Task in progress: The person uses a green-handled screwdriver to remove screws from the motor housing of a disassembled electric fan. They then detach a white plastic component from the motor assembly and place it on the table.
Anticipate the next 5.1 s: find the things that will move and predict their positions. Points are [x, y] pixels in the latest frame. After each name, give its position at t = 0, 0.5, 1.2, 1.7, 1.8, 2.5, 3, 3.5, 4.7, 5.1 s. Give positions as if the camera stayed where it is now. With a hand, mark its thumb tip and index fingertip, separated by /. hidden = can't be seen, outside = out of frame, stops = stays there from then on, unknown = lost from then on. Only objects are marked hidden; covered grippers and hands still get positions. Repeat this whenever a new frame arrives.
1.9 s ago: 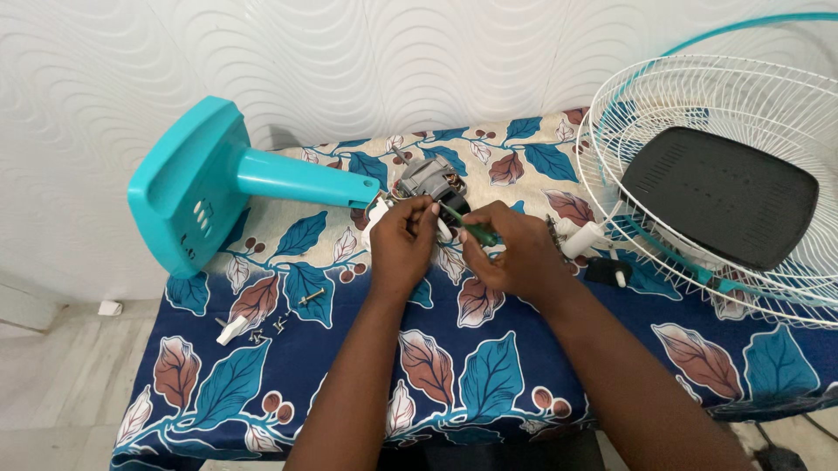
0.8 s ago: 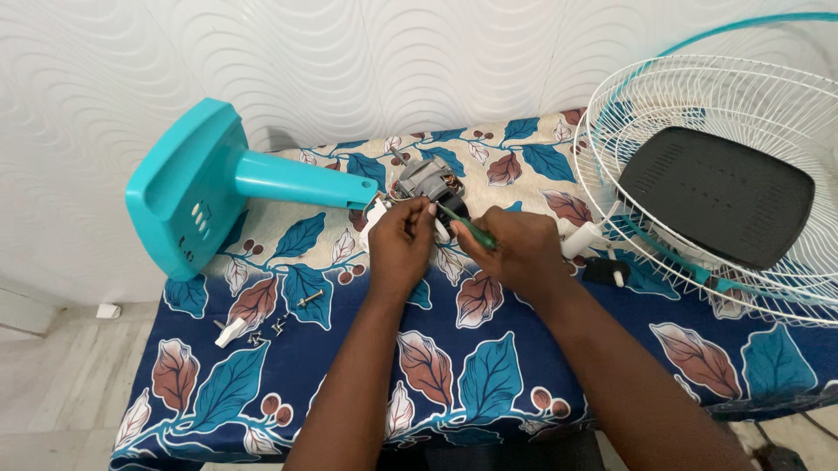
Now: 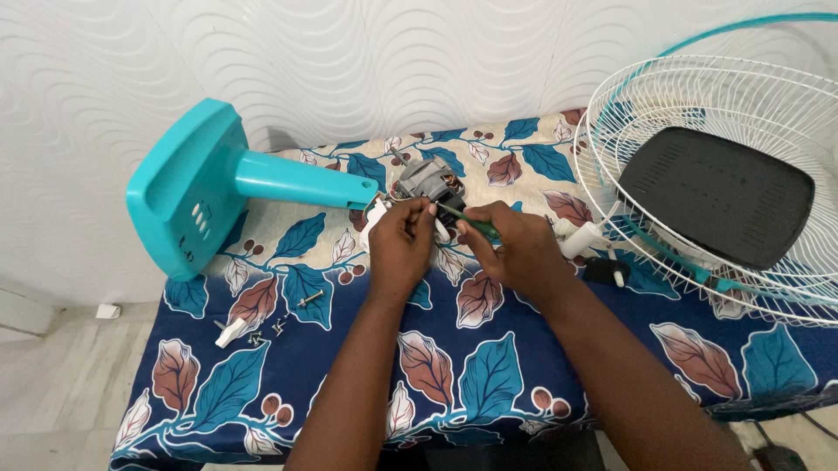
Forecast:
green-handled screwdriver: [469, 220] [463, 229] [467, 228] [465, 227] [464, 228] [462, 228] [473, 224] [491, 209] stops
left hand: [432, 208]/[428, 205] [432, 210]/[427, 205] [432, 209]/[429, 206] [431, 209]/[428, 205] [431, 210]/[428, 205] [433, 210]/[428, 206] [436, 213]/[427, 204] [445, 230]/[429, 207] [438, 250]/[428, 209] [453, 252]/[431, 206]
right hand: [459, 232]/[471, 219] [449, 234]/[475, 237] [454, 235]/[472, 230] [452, 234]/[464, 228] [451, 236]/[457, 221] [448, 236]/[457, 219] [454, 222]/[461, 213] [467, 205]/[476, 194] stops

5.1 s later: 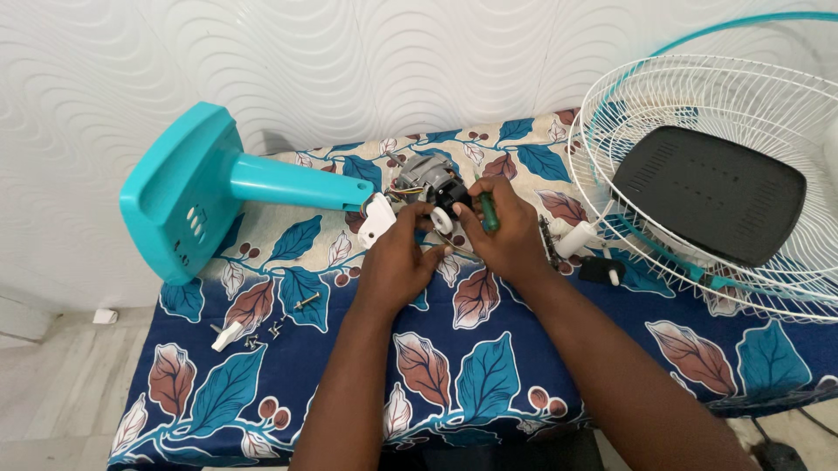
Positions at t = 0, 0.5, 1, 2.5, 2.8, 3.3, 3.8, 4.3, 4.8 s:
green-handled screwdriver: [487, 208] [487, 208] [484, 210] [484, 212] [476, 215] [462, 224] stops
left hand: [448, 253]/[426, 208] [434, 221]/[423, 212] [422, 212]/[416, 210] [433, 235]/[422, 221] [434, 238]/[423, 210] [444, 242]/[425, 208] [433, 234]/[404, 201] [399, 222]/[381, 196] [384, 216]/[360, 188]
right hand: [457, 208]/[475, 192] [453, 213]/[474, 195] [451, 220]/[470, 196] [447, 228]/[470, 199] [453, 228]/[466, 200] [449, 229]/[451, 213] [451, 236]/[450, 219] stops

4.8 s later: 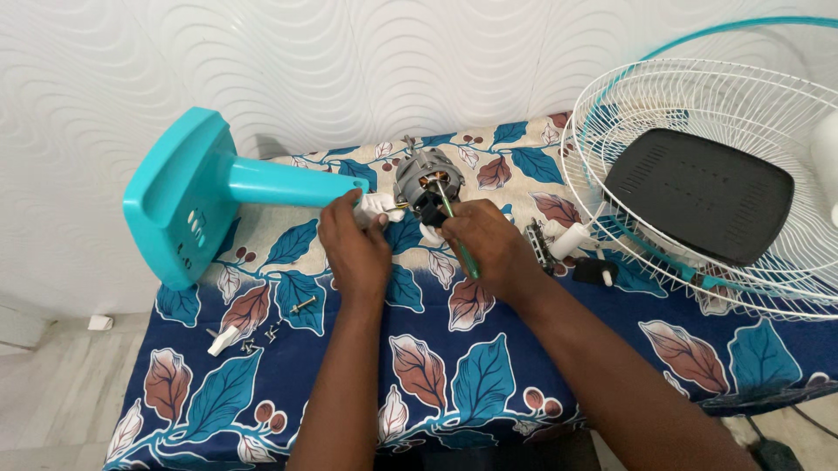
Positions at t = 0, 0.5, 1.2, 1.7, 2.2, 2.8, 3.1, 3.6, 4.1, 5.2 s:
green-handled screwdriver: [456, 232] [443, 248] [447, 242] [456, 235] [472, 226] [467, 231] [467, 232] [455, 234] [451, 226] [451, 226]
grey fan motor with black gearbox: [428, 182] [422, 192] [425, 193] [426, 193] [422, 197] [422, 204] [421, 216] [419, 217] [418, 214] [417, 206]
white plastic neck bracket: [376, 209] [349, 218] [356, 214] hidden hidden hidden [350, 221] hidden hidden [371, 205]
left hand: [379, 218]/[355, 191] [426, 251]/[386, 176] [445, 239]/[391, 179] [428, 234]/[407, 187] [426, 241]/[394, 204] [438, 247]/[393, 213] [441, 273]/[393, 184] [432, 263]/[392, 180] [431, 263]/[390, 180] [428, 225]/[419, 210]
right hand: [446, 240]/[445, 226] [443, 267]/[433, 244] [439, 254]/[437, 238] [440, 246]/[443, 230] [448, 241]/[454, 208] [448, 243]/[457, 211] [450, 247]/[453, 213] [480, 244]/[455, 216] [483, 215]/[477, 200] [553, 248]/[559, 239]

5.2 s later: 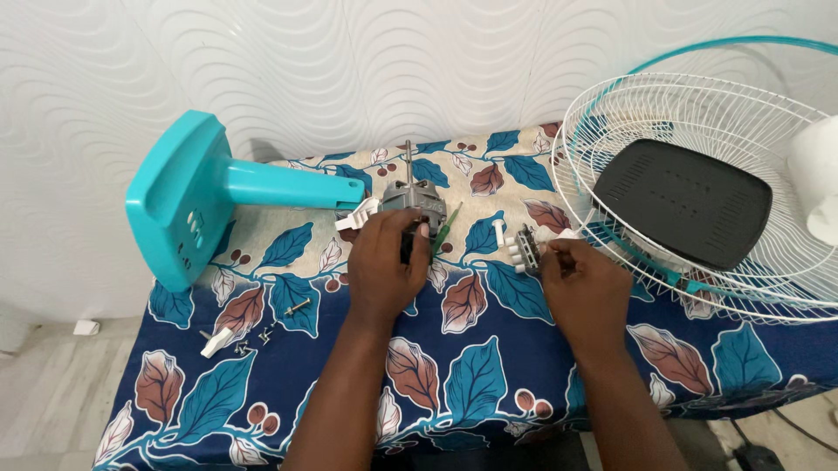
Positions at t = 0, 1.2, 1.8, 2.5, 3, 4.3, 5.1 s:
push-button switch block: [522, 250] [517, 247] [510, 237] stops
black cover plate with white pin: [588, 275] [588, 275] [588, 275] [588, 275] [588, 275] [562, 272] [487, 255]
white plastic cylinder: [567, 237] [567, 237] [567, 237] [567, 237] [567, 237] [561, 247] [450, 257]
left hand: [424, 228]/[416, 213] [393, 217]/[388, 207] [393, 218]/[387, 208] [391, 218]/[385, 207] [391, 219]/[385, 207] [354, 212]/[346, 203] [358, 213]/[350, 205]
right hand: [546, 251]/[553, 243] [521, 270]/[532, 248] [542, 259]/[548, 248] [528, 268]/[545, 229] [532, 262]/[559, 223] [555, 272]/[566, 258] [482, 272]/[481, 244]

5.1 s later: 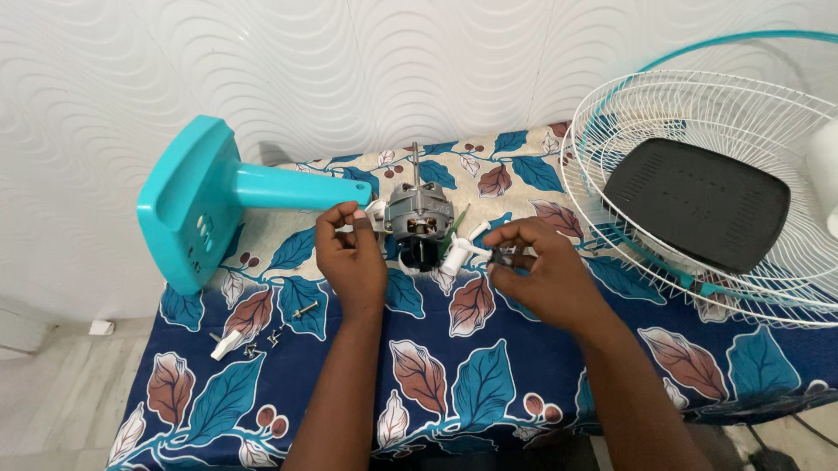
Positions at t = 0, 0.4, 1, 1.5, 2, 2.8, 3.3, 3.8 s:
black cover plate with white pin: [492, 255] [450, 250] [476, 244] stops
small white plastic gear: hidden hidden hidden [531, 232] [466, 245] [426, 254] [421, 256] hidden
right hand: [488, 273]/[486, 245] [462, 266]/[452, 236] [515, 201]/[516, 205] [524, 244]/[533, 223] [469, 262]/[469, 241] [430, 272]/[431, 259] [427, 272]/[430, 255] [436, 261]/[429, 245]

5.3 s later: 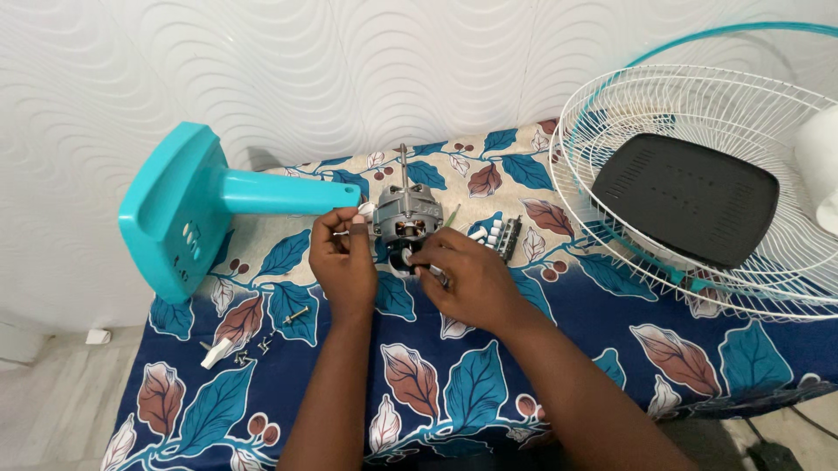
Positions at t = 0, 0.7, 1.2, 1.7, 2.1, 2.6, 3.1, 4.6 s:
black cover plate with white pin: [465, 245] [465, 245] [465, 245] [465, 245] [461, 244] [470, 237] [449, 229] [419, 260]
right hand: [421, 275]/[412, 259] [422, 279]/[415, 259] [437, 258]/[431, 244] [496, 219]/[494, 205] [476, 242]/[479, 228] [474, 247]/[477, 231] [453, 245]/[463, 222] [427, 260]/[426, 245]

